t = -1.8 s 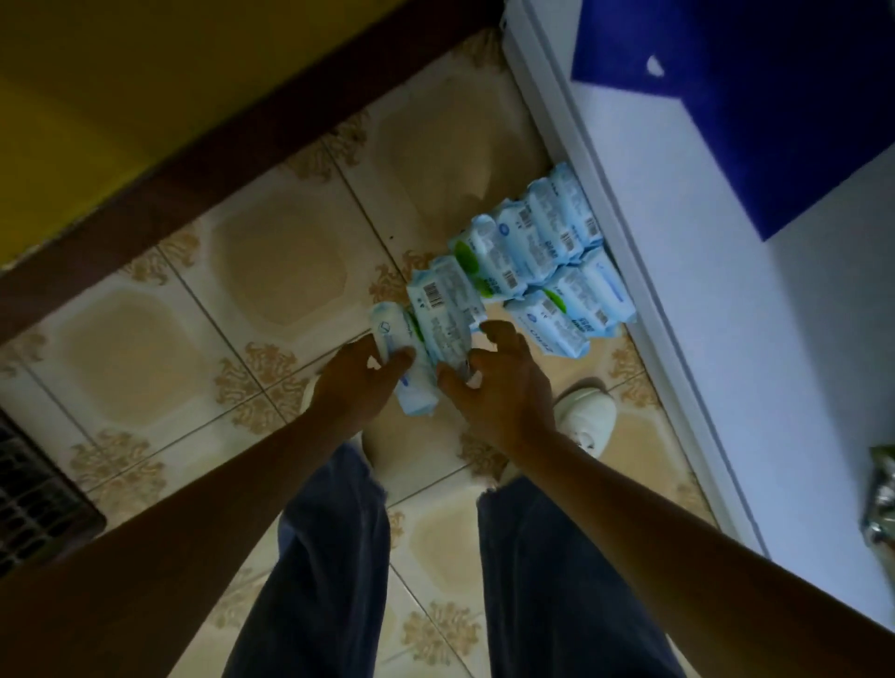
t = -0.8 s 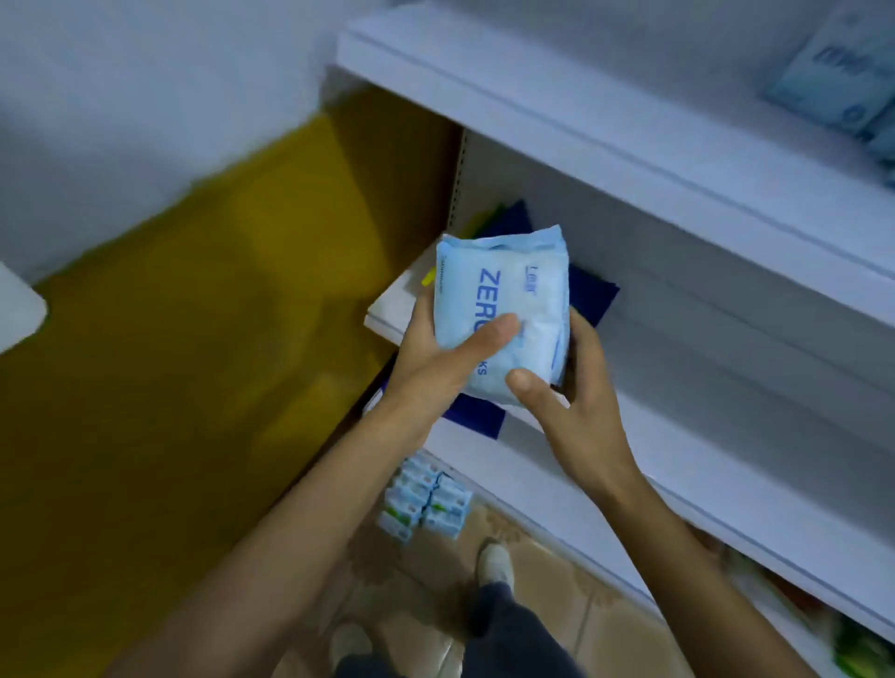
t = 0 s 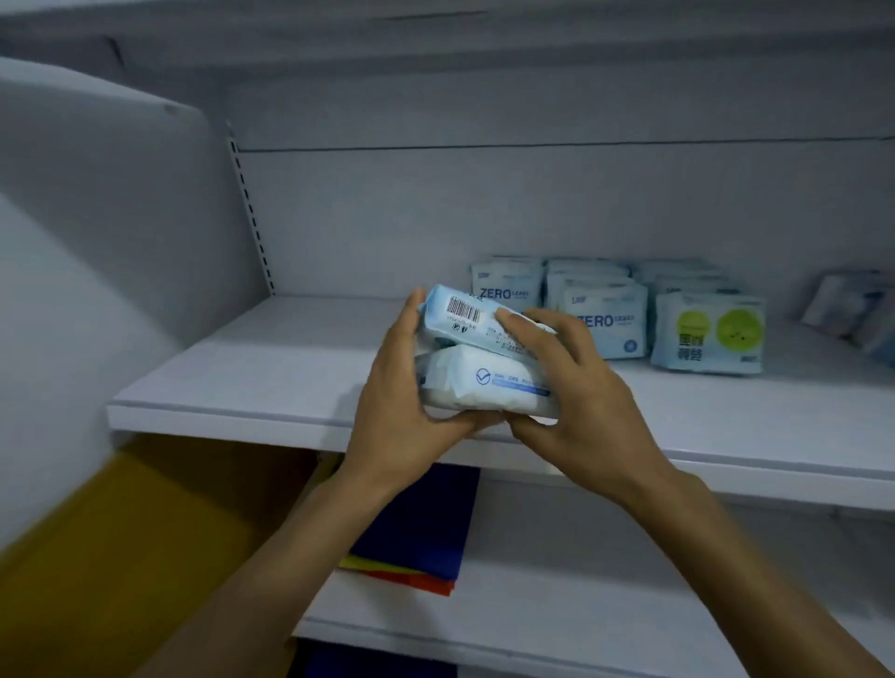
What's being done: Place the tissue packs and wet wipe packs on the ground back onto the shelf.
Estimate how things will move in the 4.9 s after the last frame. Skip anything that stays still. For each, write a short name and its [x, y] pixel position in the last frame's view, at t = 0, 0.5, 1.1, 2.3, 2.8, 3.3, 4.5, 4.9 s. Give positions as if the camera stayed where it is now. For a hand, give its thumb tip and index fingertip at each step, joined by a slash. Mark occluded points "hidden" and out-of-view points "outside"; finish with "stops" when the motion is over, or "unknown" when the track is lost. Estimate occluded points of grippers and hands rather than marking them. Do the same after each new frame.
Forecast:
light blue ZERO pack: [487, 382] [495, 337] [517, 321] [515, 300] stops
light blue ZERO pack: [480, 322] [483, 307] [498, 298] [501, 286] stops
blue pack with green smiley: outside outside outside outside outside outside outside [306, 670]
left hand: [509, 407]/[430, 288] [512, 339]/[474, 314] [527, 311]/[484, 279] [304, 492]/[266, 440] outside outside outside outside/[309, 660]
right hand: [501, 411]/[504, 309] [532, 314]/[558, 253] [557, 330]/[567, 298] [311, 495]/[319, 453] outside outside outside outside/[352, 676]

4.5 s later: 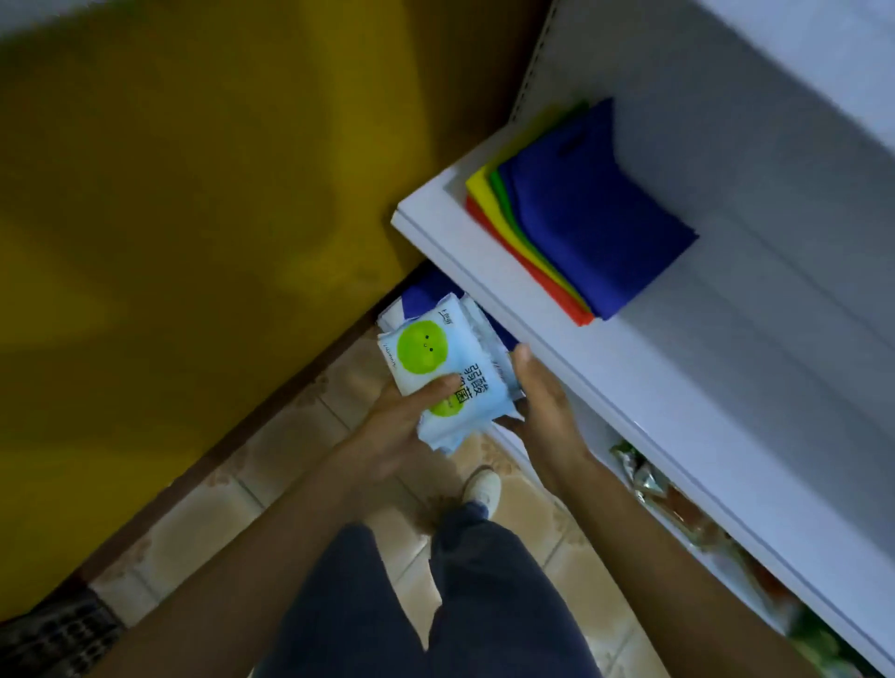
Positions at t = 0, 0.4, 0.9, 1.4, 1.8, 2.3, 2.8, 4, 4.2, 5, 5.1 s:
blue pack with green smiley: [441, 372] [613, 390] outside outside outside outside outside stops
blue pack with green smiley: [491, 350] [583, 305] outside outside outside outside outside stops
blue pack with green smiley: [438, 440] [438, 440] [438, 440] [438, 440] [438, 440] [438, 440] [438, 440] [438, 440] [438, 440] [422, 446] [416, 439]
blue pack with green smiley: [446, 426] [446, 426] [446, 426] [446, 426] [446, 426] [446, 426] [446, 426] [446, 426] [446, 426] [433, 420] [429, 410]
left hand: [464, 389]/[460, 363] [625, 385]/[591, 298] outside outside outside outside outside unknown
right hand: [506, 346]/[488, 364] [648, 385]/[591, 341] outside unknown

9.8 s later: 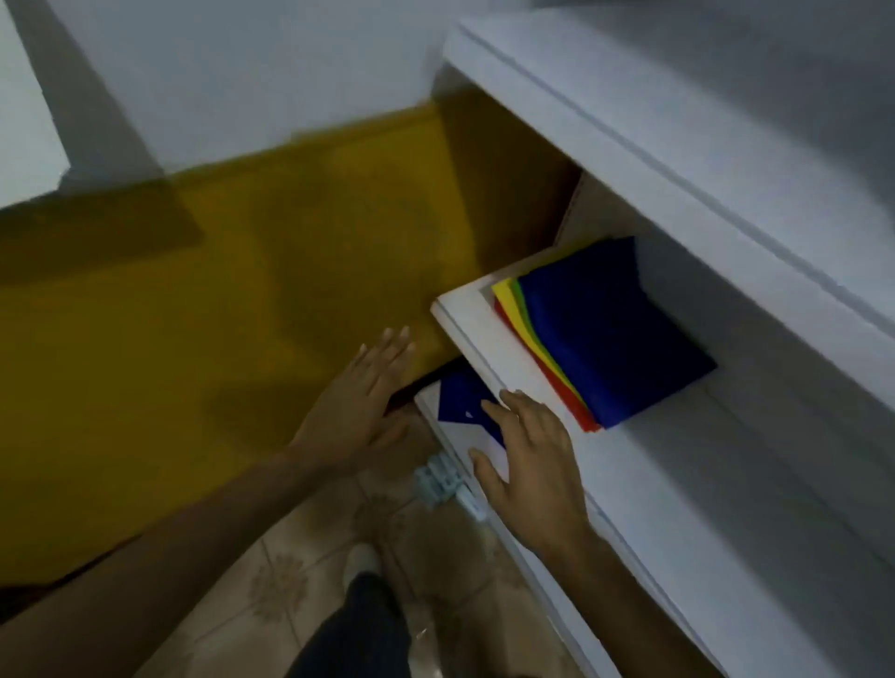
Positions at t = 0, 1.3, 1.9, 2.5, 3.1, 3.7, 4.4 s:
light blue ZERO pack: [428, 486] [420, 489] [417, 407] [487, 338] outside outside outside
light blue ZERO pack: [471, 503] [451, 515] [438, 394] [523, 327] hidden hidden outside
left hand: [418, 409]/[414, 339] [421, 494]/[421, 502] [409, 400]/[386, 393] [484, 344]/[506, 350] outside unknown
right hand: [472, 447]/[485, 406] [450, 507]/[453, 498] [432, 386]/[445, 382] [442, 367]/[512, 350] unknown

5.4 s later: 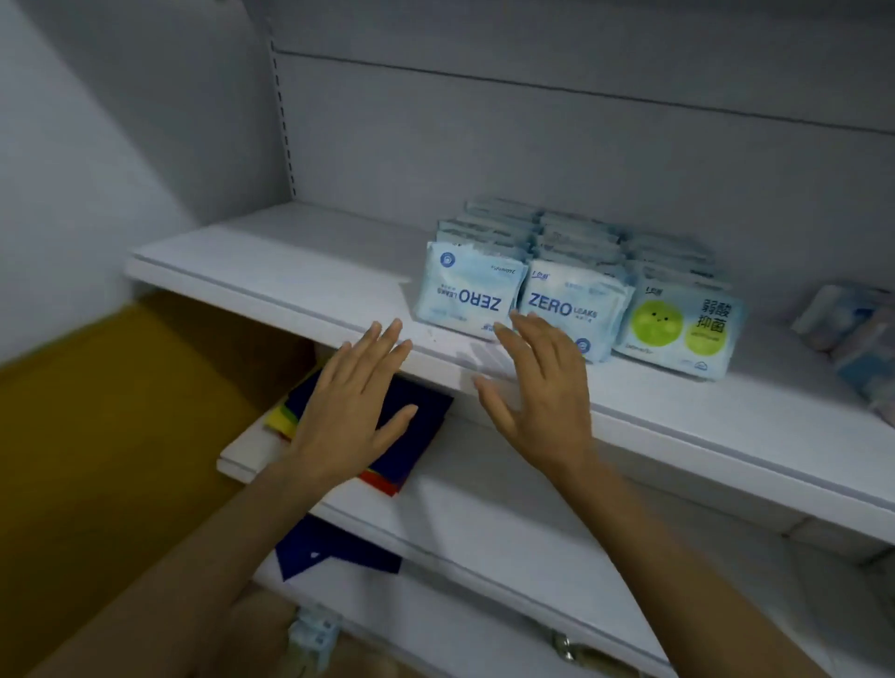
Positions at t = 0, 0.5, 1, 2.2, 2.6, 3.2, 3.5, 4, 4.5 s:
blue pack with green smiley: [310, 639] [310, 639] [310, 639] [237, 662] [231, 644] outside [667, 539] [599, 341] [602, 316]
blue pack with green smiley: [319, 622] [319, 622] [319, 622] [290, 631] [313, 618] outside [825, 558] [706, 362] [679, 344]
left hand: [413, 403]/[406, 342] [204, 534]/[187, 476] [228, 672]/[227, 661] [239, 643]/[234, 653] [237, 603]/[249, 619] outside/[516, 647] [658, 541]/[615, 430] [592, 343]/[581, 286] [589, 330]/[575, 260]
right hand: [482, 370]/[502, 327] [252, 539]/[273, 493] [315, 670]/[317, 672] [289, 619]/[311, 619] [317, 575]/[328, 597] outside [774, 588]/[844, 532] [719, 363]/[734, 340] [704, 331]/[760, 311]

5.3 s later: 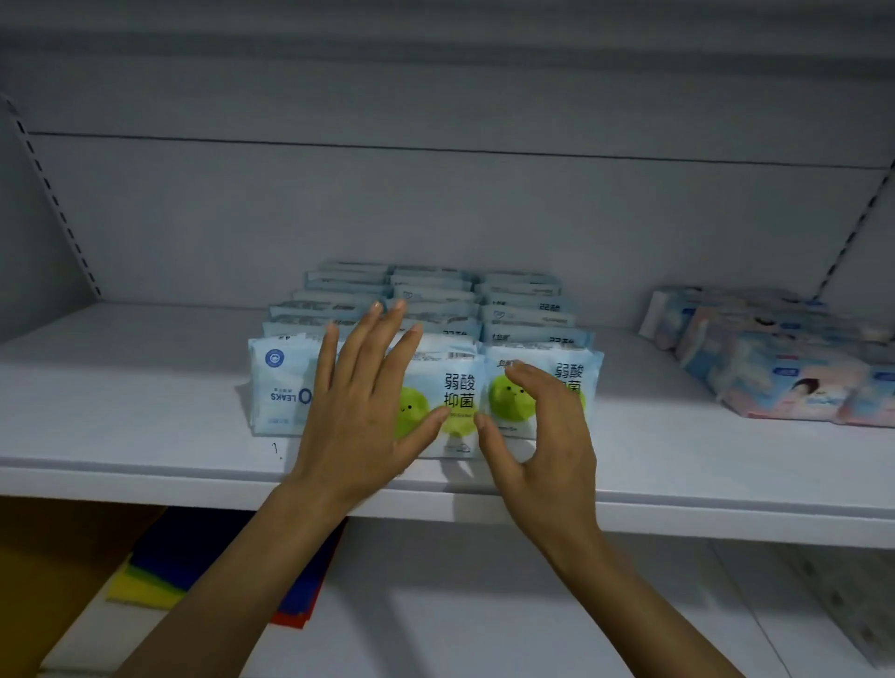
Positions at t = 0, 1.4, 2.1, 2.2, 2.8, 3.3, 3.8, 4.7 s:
left hand: [449, 400]/[414, 323] outside outside outside outside outside outside outside
right hand: [484, 412]/[512, 366] outside outside outside outside outside outside outside

